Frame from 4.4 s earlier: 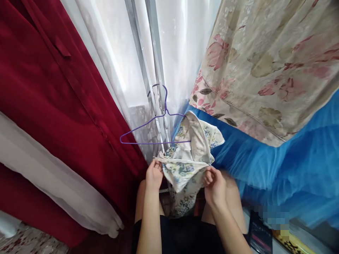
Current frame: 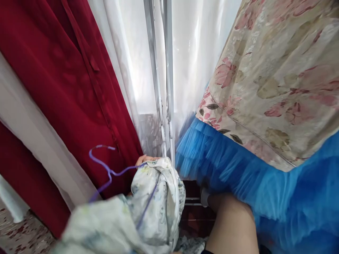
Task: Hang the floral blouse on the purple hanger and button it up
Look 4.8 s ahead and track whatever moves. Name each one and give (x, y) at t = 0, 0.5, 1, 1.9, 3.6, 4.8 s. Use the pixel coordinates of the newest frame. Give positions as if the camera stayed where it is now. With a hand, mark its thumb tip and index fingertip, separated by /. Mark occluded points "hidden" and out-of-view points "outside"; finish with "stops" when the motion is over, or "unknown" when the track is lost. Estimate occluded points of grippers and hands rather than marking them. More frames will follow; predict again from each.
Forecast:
white and blue floral blouse: hidden hidden (156, 182) (164, 170) (174, 180) (177, 176)

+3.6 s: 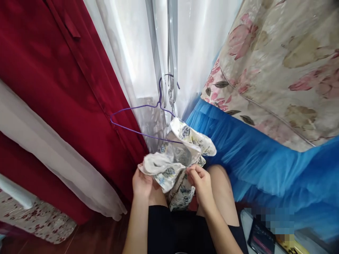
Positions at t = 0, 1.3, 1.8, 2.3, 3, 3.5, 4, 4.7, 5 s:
white and blue floral blouse: (179, 164) (185, 161) (174, 160) (183, 159) (158, 174) (132, 190) (168, 158) (171, 158) (171, 158)
purple wire hanger: (156, 119) (156, 119) (156, 119) (156, 119) (162, 133) (166, 143) (178, 117) (180, 115) (180, 115)
left hand: (141, 163)/(142, 161) (156, 173)/(163, 173) (125, 142)/(128, 142) (135, 122)/(135, 128) unknown
right hand: (186, 167)/(191, 178) (185, 120)/(186, 123) (192, 120)/(191, 118) (215, 118)/(209, 130) (200, 216)/(172, 182) (197, 164)/(197, 139) (226, 142)/(218, 110) (188, 179)/(189, 185) (184, 179)/(185, 182)

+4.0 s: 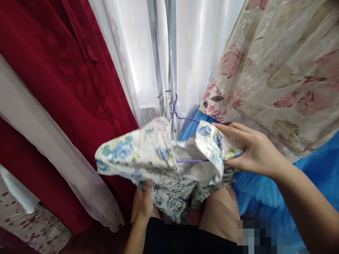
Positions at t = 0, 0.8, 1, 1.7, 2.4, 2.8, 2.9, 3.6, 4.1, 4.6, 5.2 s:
white and blue floral blouse: (167, 166) (170, 167) (171, 167) (183, 159) (180, 163) (175, 156) (174, 155) (200, 160) (202, 187) (202, 201) (170, 166)
right hand: (219, 152)/(211, 123) (186, 188)/(187, 194) (182, 187)/(184, 191) (185, 183)/(188, 190) (184, 147)/(186, 152) (180, 150)/(185, 156) (180, 163)/(184, 171) (205, 183)/(204, 176) (198, 197)/(196, 184) (220, 183)/(219, 179) (194, 151)/(189, 147)

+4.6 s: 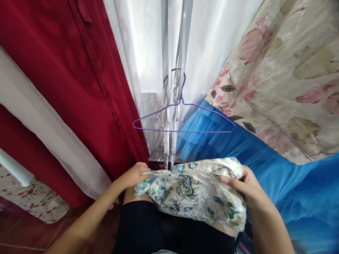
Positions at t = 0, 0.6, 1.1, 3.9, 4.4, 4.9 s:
white and blue floral blouse: (196, 192) (167, 155) (165, 154) hidden hidden (157, 163)
purple wire hanger: (182, 113) (182, 113) (182, 113) hidden hidden (167, 116)
left hand: (150, 166)/(145, 168) (134, 123)/(137, 122) (124, 129)/(132, 118) unknown
right hand: (218, 177)/(216, 173) (194, 142)/(189, 138) (190, 143)/(187, 141) unknown

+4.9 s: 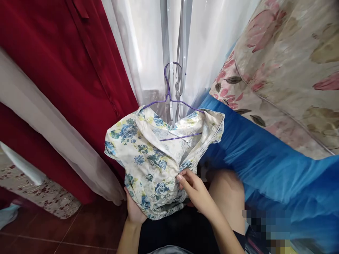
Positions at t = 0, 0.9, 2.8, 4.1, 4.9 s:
white and blue floral blouse: (162, 161) (165, 149) (171, 166) (195, 152) (172, 145)
left hand: (141, 184)/(153, 174) (160, 181)/(154, 175) (139, 147)/(141, 153) (182, 168)/(180, 172) (130, 106)/(135, 106)
right hand: (179, 176)/(179, 181) (180, 176)/(181, 183) (188, 167)/(192, 176) unknown

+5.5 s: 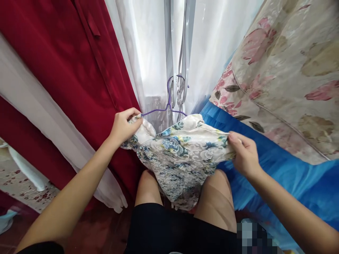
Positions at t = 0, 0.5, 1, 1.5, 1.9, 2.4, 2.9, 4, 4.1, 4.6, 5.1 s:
white and blue floral blouse: (177, 157) (191, 156) (192, 154) (125, 202) (117, 197) (173, 152) (181, 160) (185, 148) (182, 148) (181, 153) (189, 153)
purple wire hanger: (169, 117) (175, 111) (163, 104) (108, 149) (143, 153) (193, 105) (189, 118) stops
left hand: (141, 120)/(141, 119) (156, 123)/(154, 130) (149, 116)/(147, 119) (132, 108)/(140, 122) (195, 134)/(195, 123) (128, 140)/(146, 135) (165, 182)/(153, 168) (188, 193)/(189, 198) (190, 193)/(190, 196) (178, 195)/(178, 197) (191, 129)/(193, 125)
right hand: (228, 134)/(229, 147) (245, 104)/(242, 112) (246, 95)/(236, 111) (226, 235)/(188, 184) (191, 168)/(194, 139) (230, 142)/(243, 124) (246, 167)/(254, 159) (189, 187)/(191, 198) (193, 179)/(194, 189) (191, 120)/(189, 129) (196, 128)/(196, 135)

